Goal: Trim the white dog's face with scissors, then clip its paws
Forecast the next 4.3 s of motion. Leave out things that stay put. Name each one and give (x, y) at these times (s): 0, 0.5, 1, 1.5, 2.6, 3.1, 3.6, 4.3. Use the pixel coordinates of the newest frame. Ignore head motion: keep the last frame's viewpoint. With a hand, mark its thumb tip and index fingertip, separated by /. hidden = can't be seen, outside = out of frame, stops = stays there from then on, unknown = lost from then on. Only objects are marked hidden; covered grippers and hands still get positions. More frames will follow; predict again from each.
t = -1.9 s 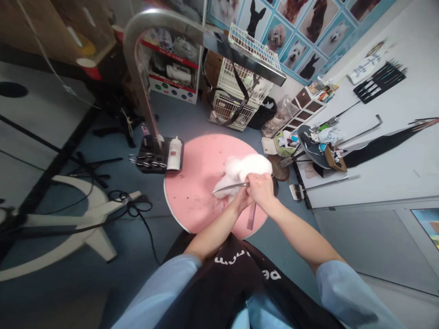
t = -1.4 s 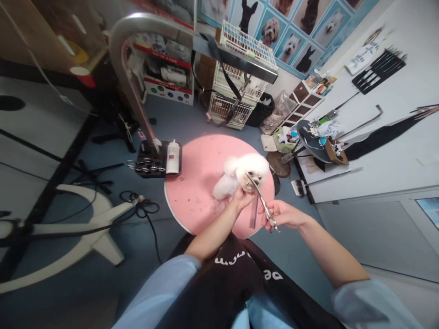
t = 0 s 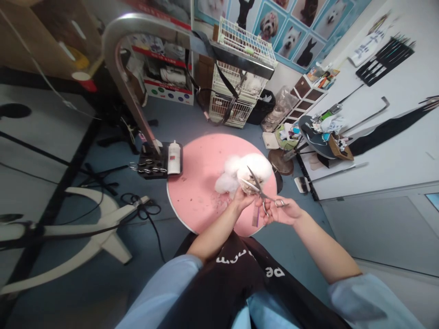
silver grooming scissors: (261, 192) (262, 187) (258, 180) (260, 161) (250, 212) (228, 187) (241, 203) (265, 213)
right hand: (271, 207)/(260, 206) (282, 198)/(276, 196) (279, 187)/(274, 185) (274, 174)/(269, 172) (238, 213)/(240, 217) (225, 185)/(228, 184) (231, 198)/(234, 200) (278, 225)/(270, 220)

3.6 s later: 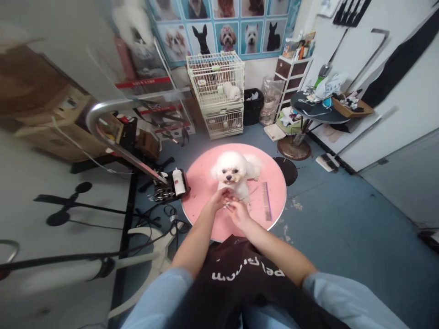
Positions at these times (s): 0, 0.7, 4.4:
silver grooming scissors: (239, 200) (264, 203) (266, 201)
left hand: (225, 186)/(229, 187) (241, 174)/(239, 171) (230, 181)/(231, 184)
right hand: (227, 199)/(232, 199) (276, 210)/(270, 208) (257, 210)/(260, 209)

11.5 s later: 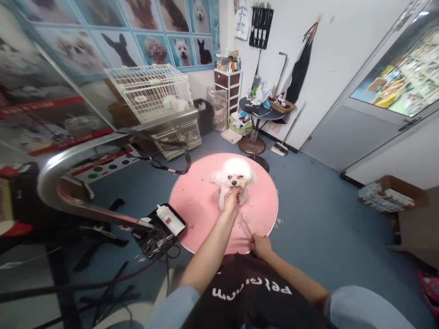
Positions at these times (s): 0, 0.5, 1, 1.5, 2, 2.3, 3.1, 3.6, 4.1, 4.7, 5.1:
silver grooming scissors: (250, 236) (255, 216) (254, 217) (266, 218) (261, 186) (263, 185) (264, 193) (264, 194) (261, 199) (258, 204) (254, 228)
left hand: (240, 185)/(237, 190) (251, 186)/(252, 188) (247, 182)/(250, 184) (249, 183)/(250, 188) (243, 178)/(245, 184) (244, 177)/(246, 181) (246, 176)/(248, 182) (244, 176)/(246, 182) (246, 175)/(247, 181) (230, 186)/(231, 184) (229, 193)/(231, 195)
right hand: (254, 240)/(254, 239) (258, 215)/(253, 212) (251, 217)/(249, 219) (261, 215)/(262, 218) (261, 192)/(256, 191) (263, 192)/(257, 190) (260, 197)/(252, 193) (259, 197)/(254, 194) (256, 195)/(247, 189) (265, 208)/(264, 208) (262, 228)/(262, 225)

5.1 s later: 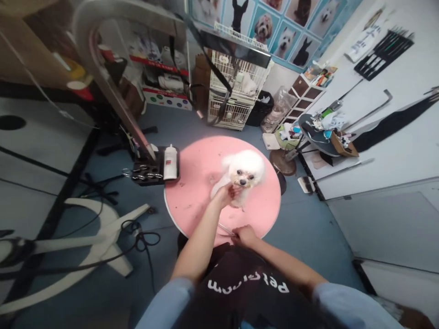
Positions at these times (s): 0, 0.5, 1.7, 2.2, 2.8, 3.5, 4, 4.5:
silver grooming scissors: (230, 234) (261, 222) (254, 202) (252, 202) (250, 217) (238, 222) (266, 212) (236, 219)
purple grooming comb: (224, 234) (257, 225) (251, 227) (251, 227) (251, 227) (237, 224) (265, 196) (246, 197)
left hand: (233, 184)/(233, 187) (246, 185)/(245, 183) (243, 177)/(248, 174) unknown
right hand: (236, 240)/(238, 238) (260, 227)/(260, 234) (263, 219)/(254, 213) (262, 217)/(249, 211) (256, 227)/(253, 225) (247, 233)/(245, 233) (260, 209)/(256, 212) (250, 207)/(247, 196)

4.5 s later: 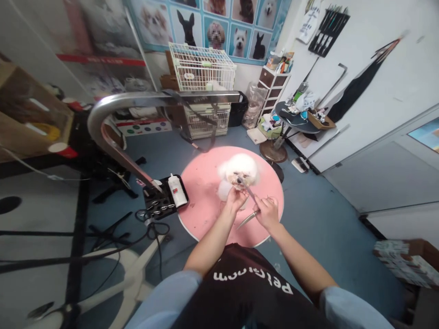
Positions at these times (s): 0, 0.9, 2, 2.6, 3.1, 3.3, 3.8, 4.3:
silver grooming scissors: (250, 218) (274, 222) (279, 202) (264, 186) (259, 183) (255, 189) (263, 221) (285, 208)
purple grooming comb: (252, 196) (259, 219) (250, 206) (258, 227) (258, 227) (258, 227) (250, 229) (279, 213)
small white dog: (237, 175) (241, 175) (242, 175) (245, 174) (246, 176) (247, 176) (245, 181) (249, 182)
left hand: (239, 184)/(238, 184) (243, 181)/(244, 180) (237, 184)/(240, 182) (239, 187)/(241, 183) (246, 164)/(242, 173) (250, 175)/(245, 177) (249, 180)/(244, 180) (253, 181)/(248, 185)
right hand: (258, 203)/(253, 195) (258, 212)/(258, 215) (258, 197)/(258, 205) (248, 189)/(249, 187) (248, 184)/(246, 189) (246, 191)/(241, 193) (246, 228)/(246, 227) (269, 209)/(269, 210)

